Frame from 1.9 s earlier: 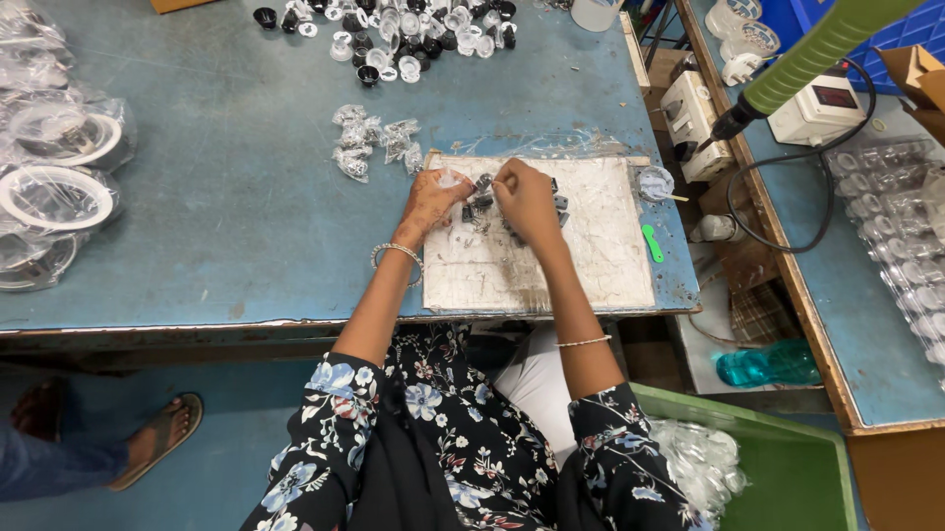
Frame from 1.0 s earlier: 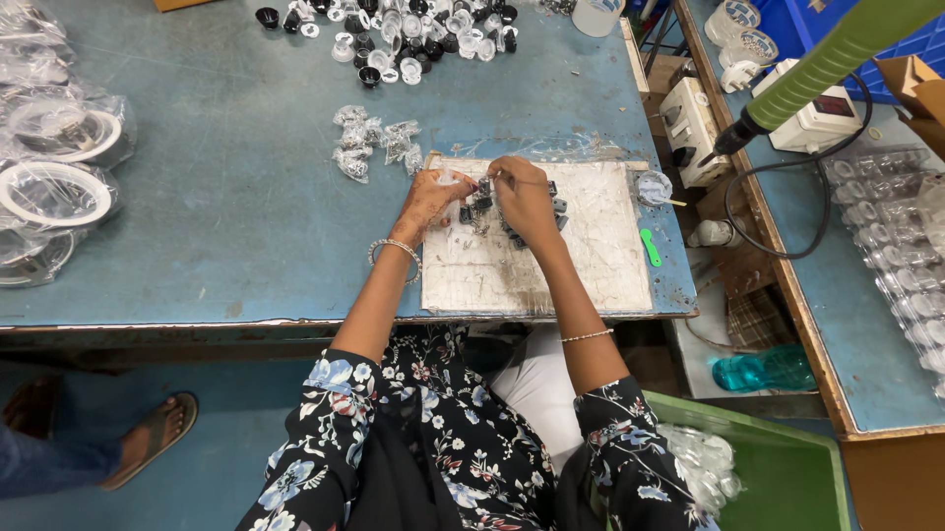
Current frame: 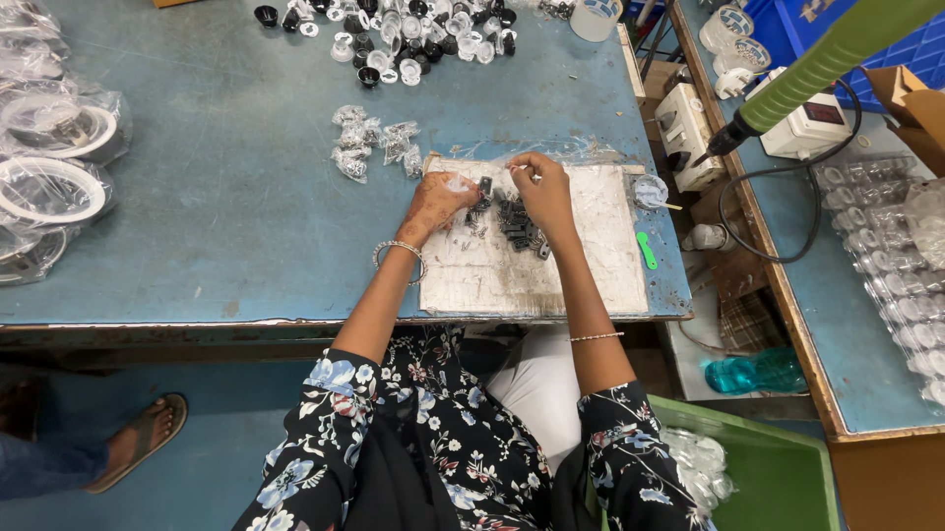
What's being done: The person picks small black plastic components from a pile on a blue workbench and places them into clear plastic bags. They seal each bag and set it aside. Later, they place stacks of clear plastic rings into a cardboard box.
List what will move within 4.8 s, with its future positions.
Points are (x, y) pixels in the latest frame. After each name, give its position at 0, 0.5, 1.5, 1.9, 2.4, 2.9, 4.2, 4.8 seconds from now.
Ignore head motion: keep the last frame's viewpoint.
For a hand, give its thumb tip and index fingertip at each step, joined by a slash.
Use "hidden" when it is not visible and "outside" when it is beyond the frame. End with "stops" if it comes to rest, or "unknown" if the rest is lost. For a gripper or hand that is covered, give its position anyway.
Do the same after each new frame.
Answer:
crumpled wad of clear plastic bags: (455, 186) (446, 182) (401, 194) hidden hidden hidden (392, 198) (386, 197)
left hand: (480, 195)/(472, 194) (472, 190)/(470, 188) (402, 160)/(410, 160) (388, 157)/(416, 142) (393, 159)/(405, 141) (373, 152)/(393, 143) (378, 151)/(404, 163) (357, 143)/(373, 165)
right hand: (514, 169)/(511, 165) (513, 166)/(506, 166) (415, 174)/(418, 169) (392, 161)/(392, 137) (383, 154)/(393, 116) (380, 149)/(402, 109) (370, 156)/(393, 171) (395, 159)/(383, 173)

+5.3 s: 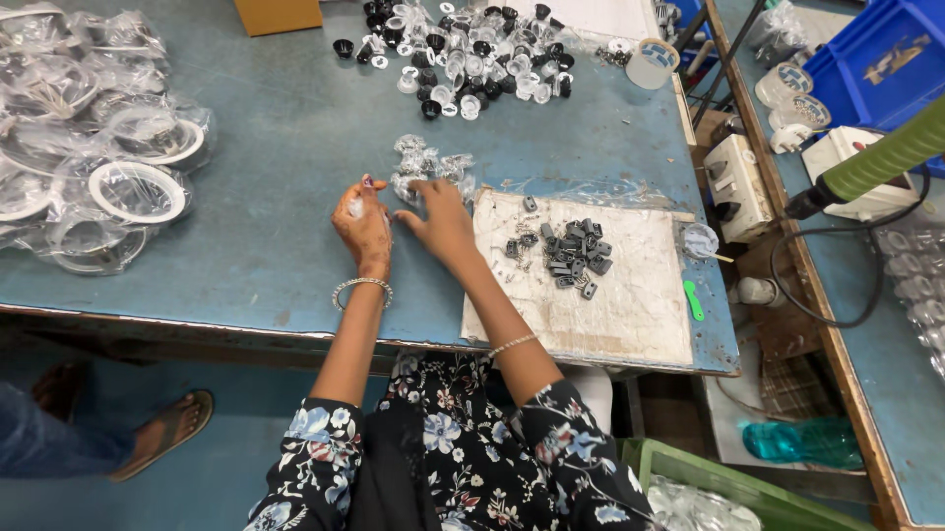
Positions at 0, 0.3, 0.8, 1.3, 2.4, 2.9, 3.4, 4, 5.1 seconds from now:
crumpled wad of clear plastic bags: (356, 208) (377, 204) (430, 221) (438, 227) (434, 224) (427, 222) (426, 220) (433, 229) (441, 235)
small clear bag of parts: (409, 190) (423, 191) (472, 220) (475, 226) (470, 231) (468, 232) (469, 236) (469, 239) (479, 244)
left hand: (365, 174)/(381, 185) (405, 186)/(408, 174) (462, 226)/(460, 214) (469, 233)/(467, 226) (462, 228)/(459, 229) (459, 218)/(456, 224) (457, 220)/(455, 224) (464, 232)/(467, 223) (472, 245)/(475, 237)
right hand: (403, 212)/(412, 185) (421, 200)/(428, 189) (473, 231)/(484, 218) (479, 229)/(479, 224) (488, 228)/(485, 229) (494, 225)/(488, 233) (496, 231)/(494, 235) (475, 233)/(477, 229) (485, 233)/(485, 230)

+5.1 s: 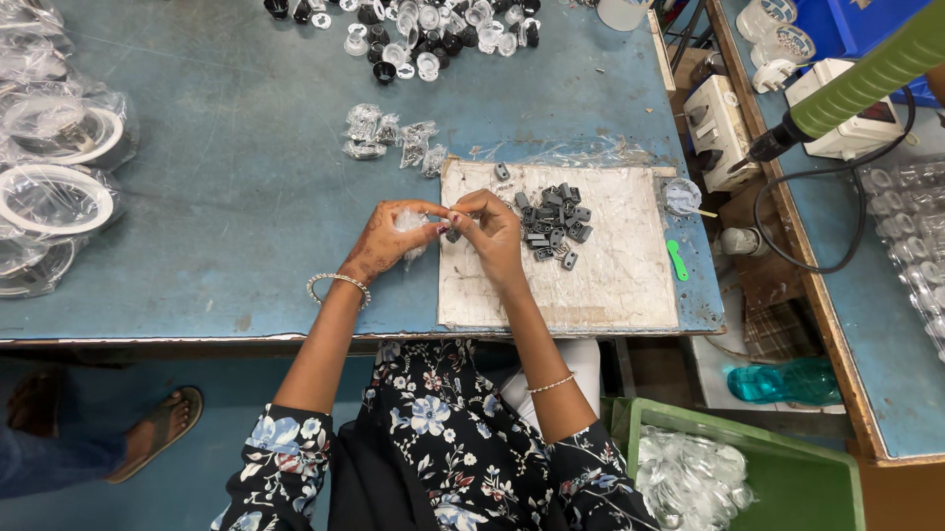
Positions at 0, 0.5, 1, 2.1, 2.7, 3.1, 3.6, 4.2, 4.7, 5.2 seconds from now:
crumpled wad of clear plastic bags: (409, 221) (397, 215) (389, 208) (490, 174) (488, 163) (487, 164) (489, 170) (487, 165) (493, 167) hidden
small clear bag of parts: (450, 229) (454, 222) (433, 215) (526, 189) (527, 172) (527, 173) (532, 180) (536, 172) (526, 176) hidden
left hand: (444, 230)/(446, 221) (434, 216)/(437, 217) (418, 208)/(423, 207) (508, 183)/(512, 175) (516, 171)/(515, 159) (515, 170)/(512, 166) (518, 174)/(513, 173) (516, 170)/(517, 159) (517, 169)/(519, 167) (409, 118)/(437, 97)
right hand: (456, 216)/(456, 213) (487, 198)/(486, 196) (512, 189)/(508, 195) (537, 173)/(526, 189) (538, 176)/(540, 175) (541, 179)/(541, 173) (548, 179)/(549, 175) (555, 175)/(558, 172) (534, 171)/(537, 175) (406, 116)/(408, 87)

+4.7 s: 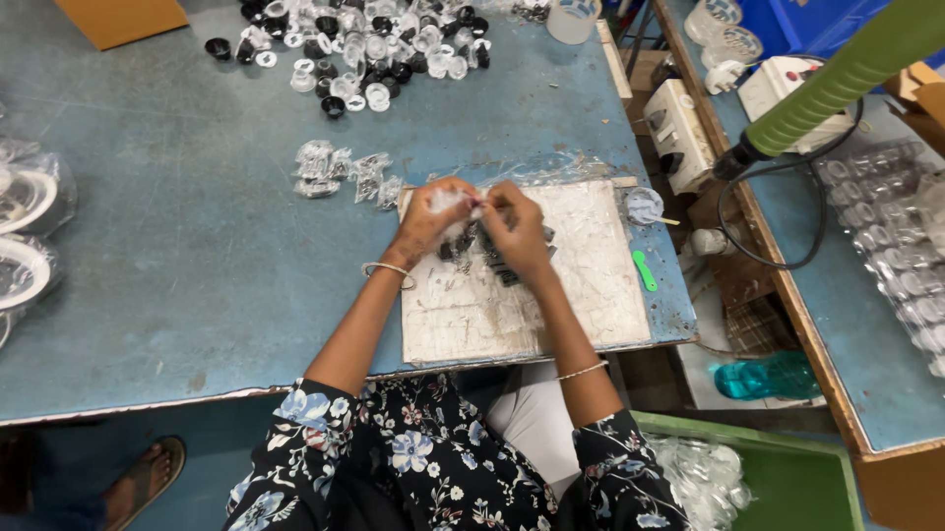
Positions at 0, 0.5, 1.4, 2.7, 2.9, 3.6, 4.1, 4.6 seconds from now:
left hand: (467, 202)/(470, 198) (349, 160)/(376, 137) (297, 164)/(350, 124) (258, 165)/(287, 113) (268, 161)/(277, 111) (258, 151)/(285, 140) (253, 147)/(285, 147) (241, 152)/(301, 148)
right hand: (484, 203)/(488, 206) (341, 161)/(341, 131) (303, 177)/(327, 182) (273, 180)/(287, 165) (270, 176)/(280, 153) (280, 147)/(297, 161) (269, 147)/(278, 154) (290, 188)/(299, 177)

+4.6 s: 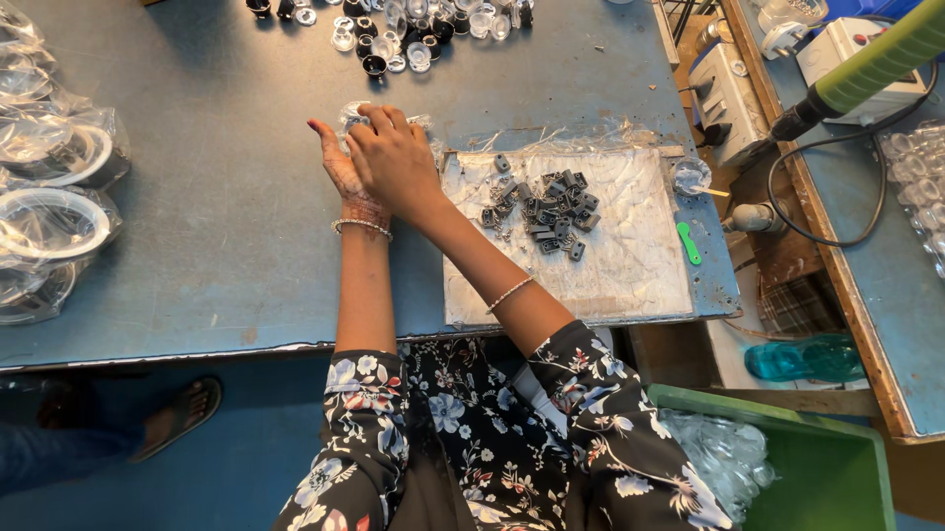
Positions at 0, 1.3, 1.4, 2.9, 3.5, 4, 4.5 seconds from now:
crumpled wad of clear plastic bags: hidden hidden (374, 157) (433, 136) (404, 131) (436, 140) (453, 148)
small clear bag of parts: hidden hidden hidden (468, 136) (444, 124) (480, 135) (492, 138)
left hand: (302, 106)/(360, 103) (348, 99)/(379, 124) (360, 90)/(374, 133) (455, 131)/(453, 123) (425, 108)/(434, 104) (468, 124)/(471, 119) (488, 149)/(482, 153)
right hand: (350, 145)/(357, 134) (358, 107)/(354, 95) (415, 82)/(381, 97) (473, 122)/(472, 117) (521, 99)/(520, 97) (492, 113)/(473, 145) (501, 139)/(500, 138)

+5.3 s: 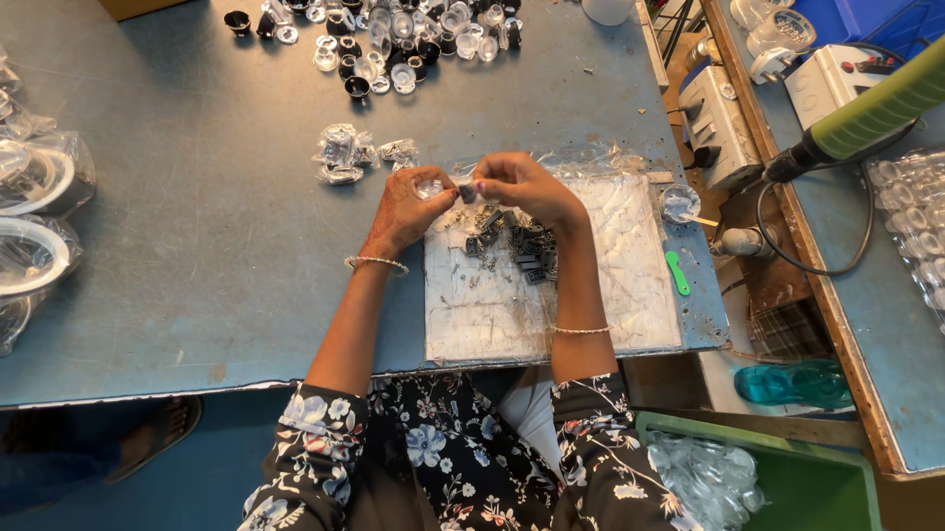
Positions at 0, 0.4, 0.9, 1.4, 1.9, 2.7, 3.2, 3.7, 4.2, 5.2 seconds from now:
crumpled wad of clear plastic bags: (428, 187) (434, 190) (427, 184) (431, 187) (435, 190) (440, 189) (438, 185) (437, 189) (440, 189) (407, 167)
small clear bag of parts: (467, 190) (474, 192) (471, 184) (466, 191) (465, 194) (469, 185) (470, 185) (469, 189) (472, 187) (445, 165)
left hand: (456, 194)/(453, 194) (459, 193)/(455, 190) (459, 188)/(457, 179) (459, 190)/(449, 188) (464, 185)/(451, 182) (466, 190)/(459, 182) (465, 188)/(456, 180) (464, 190)/(455, 187) (465, 184)/(460, 178) (435, 150)/(436, 153)
right hand: (477, 187)/(478, 189) (474, 185)/(477, 189) (479, 179)/(484, 179) (469, 187)/(469, 182) (470, 189)/(474, 185) (477, 190)/(480, 188) (476, 190)/(482, 185) (476, 191)/(478, 186) (482, 188)/(482, 186) (460, 150)/(443, 149)

